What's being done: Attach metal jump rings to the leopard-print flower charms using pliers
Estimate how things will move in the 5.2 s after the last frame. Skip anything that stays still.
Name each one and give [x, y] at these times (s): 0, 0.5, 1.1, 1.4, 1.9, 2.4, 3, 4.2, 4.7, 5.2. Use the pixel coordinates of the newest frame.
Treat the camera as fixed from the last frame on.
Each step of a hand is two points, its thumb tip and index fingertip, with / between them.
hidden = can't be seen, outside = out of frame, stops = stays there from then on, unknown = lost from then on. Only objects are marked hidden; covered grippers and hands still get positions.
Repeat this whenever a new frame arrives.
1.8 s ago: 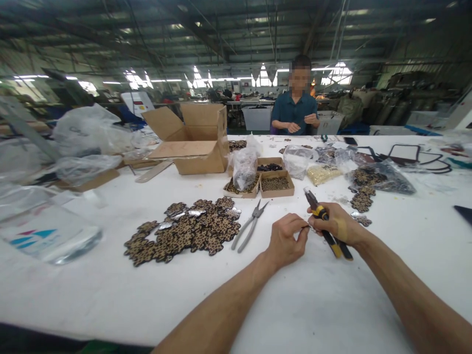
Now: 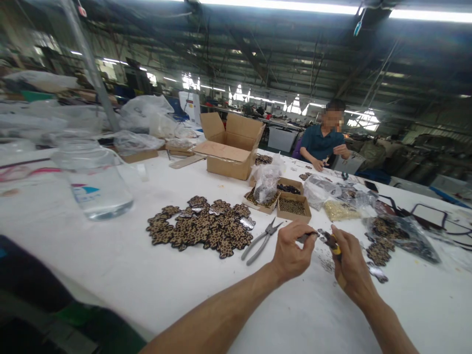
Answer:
yellow and black pliers: [333, 245] [334, 246] [334, 245] [336, 247] [336, 248] [335, 248] [338, 250] outside outside [440, 267]
leopard-print flower charm: [307, 236] [308, 239] [308, 239] [309, 241] [309, 241] [309, 243] [310, 244] [262, 212] hidden hidden
left hand: [317, 237]/[318, 238] [318, 240]/[320, 241] [319, 241]/[320, 241] [319, 243]/[321, 244] [319, 244]/[323, 245] [319, 245]/[322, 245] [321, 246]/[323, 247] [272, 218]/[271, 220] [273, 219]/[271, 215] [303, 244]/[303, 239]
right hand: [338, 254]/[335, 227] [340, 255]/[334, 227] [341, 255]/[334, 232] [340, 251]/[333, 236] [339, 247]/[333, 239] [339, 249]/[333, 241] [339, 250]/[334, 244] [385, 251]/[387, 235] [397, 250]/[400, 248] [380, 267]/[391, 266]

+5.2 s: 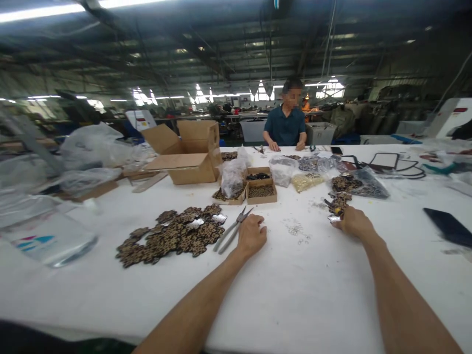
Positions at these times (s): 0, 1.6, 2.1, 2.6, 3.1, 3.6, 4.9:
yellow and black pliers: [336, 210] [342, 222] [356, 218] [356, 254] stops
leopard-print flower charm: [336, 220] [338, 223] [323, 228] [326, 233] [332, 237] [318, 235] [286, 229]
left hand: [263, 227]/[263, 222] [274, 230]/[277, 232] [270, 226]/[272, 226] [273, 226]/[273, 226] [277, 231]/[278, 230] [275, 229]/[273, 228] [277, 230]/[275, 227]
right hand: [334, 222]/[343, 218] [339, 229]/[346, 222] [351, 221]/[364, 221] [326, 228]/[335, 220] [324, 237]/[330, 228] [320, 243]/[323, 236] [278, 236]/[277, 226]

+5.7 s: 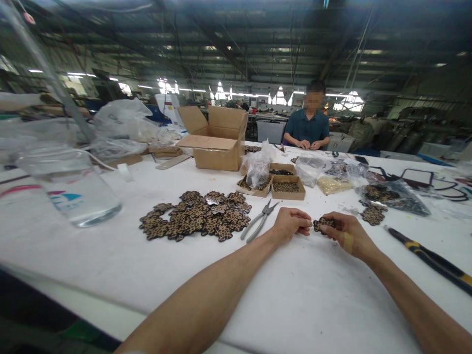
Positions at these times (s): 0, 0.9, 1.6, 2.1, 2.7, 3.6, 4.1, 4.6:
left hand: [315, 225]/[310, 220] [316, 226]/[311, 223] [315, 229]/[312, 225] [314, 232]/[312, 227] [314, 233]/[311, 228] [312, 237]/[312, 232] [309, 233]/[307, 227] unknown

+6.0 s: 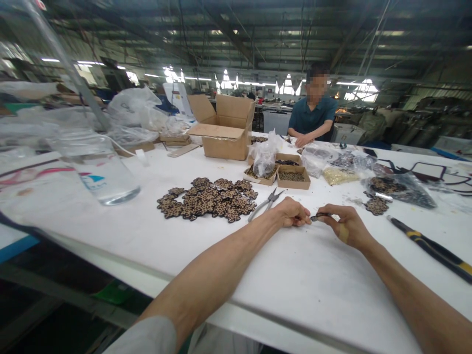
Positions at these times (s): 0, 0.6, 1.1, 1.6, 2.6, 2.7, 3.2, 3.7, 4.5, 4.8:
leopard-print flower charm: [319, 217] [320, 213] [320, 211] [318, 214] [317, 214] [317, 213] [318, 213] [319, 212] [321, 208] [323, 206]
right hand: [320, 219]/[318, 215] [320, 216]/[319, 214] [320, 214]/[320, 208] [320, 215]/[319, 215] [318, 216]/[317, 215] [318, 216]/[317, 214] [319, 216]/[319, 212] [320, 216]/[319, 211] [322, 209]/[321, 205] [323, 205]/[322, 202]

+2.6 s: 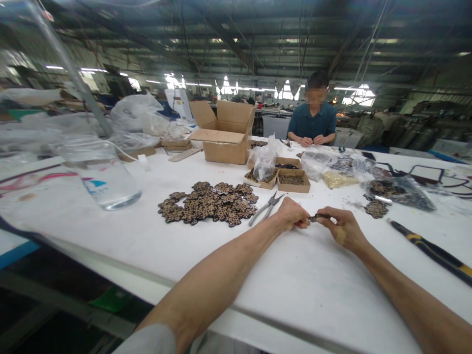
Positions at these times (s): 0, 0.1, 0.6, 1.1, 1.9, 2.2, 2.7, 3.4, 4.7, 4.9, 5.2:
leopard-print flower charm: [318, 217] [318, 216] [319, 216] [320, 215] [321, 211] [323, 209] [324, 206] stops
right hand: [319, 220]/[317, 219] [319, 220]/[317, 217] [319, 220]/[319, 215] [321, 219]/[320, 214] [322, 212]/[321, 209] [324, 209]/[322, 205] stops

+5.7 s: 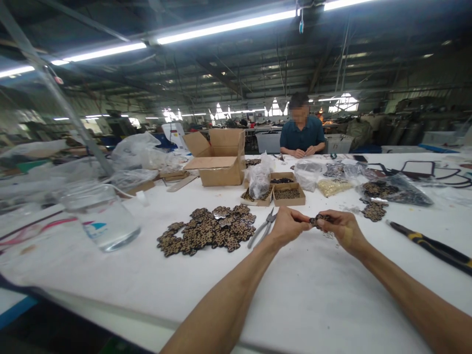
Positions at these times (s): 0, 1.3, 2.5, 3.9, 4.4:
right hand: [319, 223]/[317, 218] [320, 220]/[318, 215] [320, 223]/[321, 220] [326, 231]/[312, 228] [323, 228]/[313, 224]

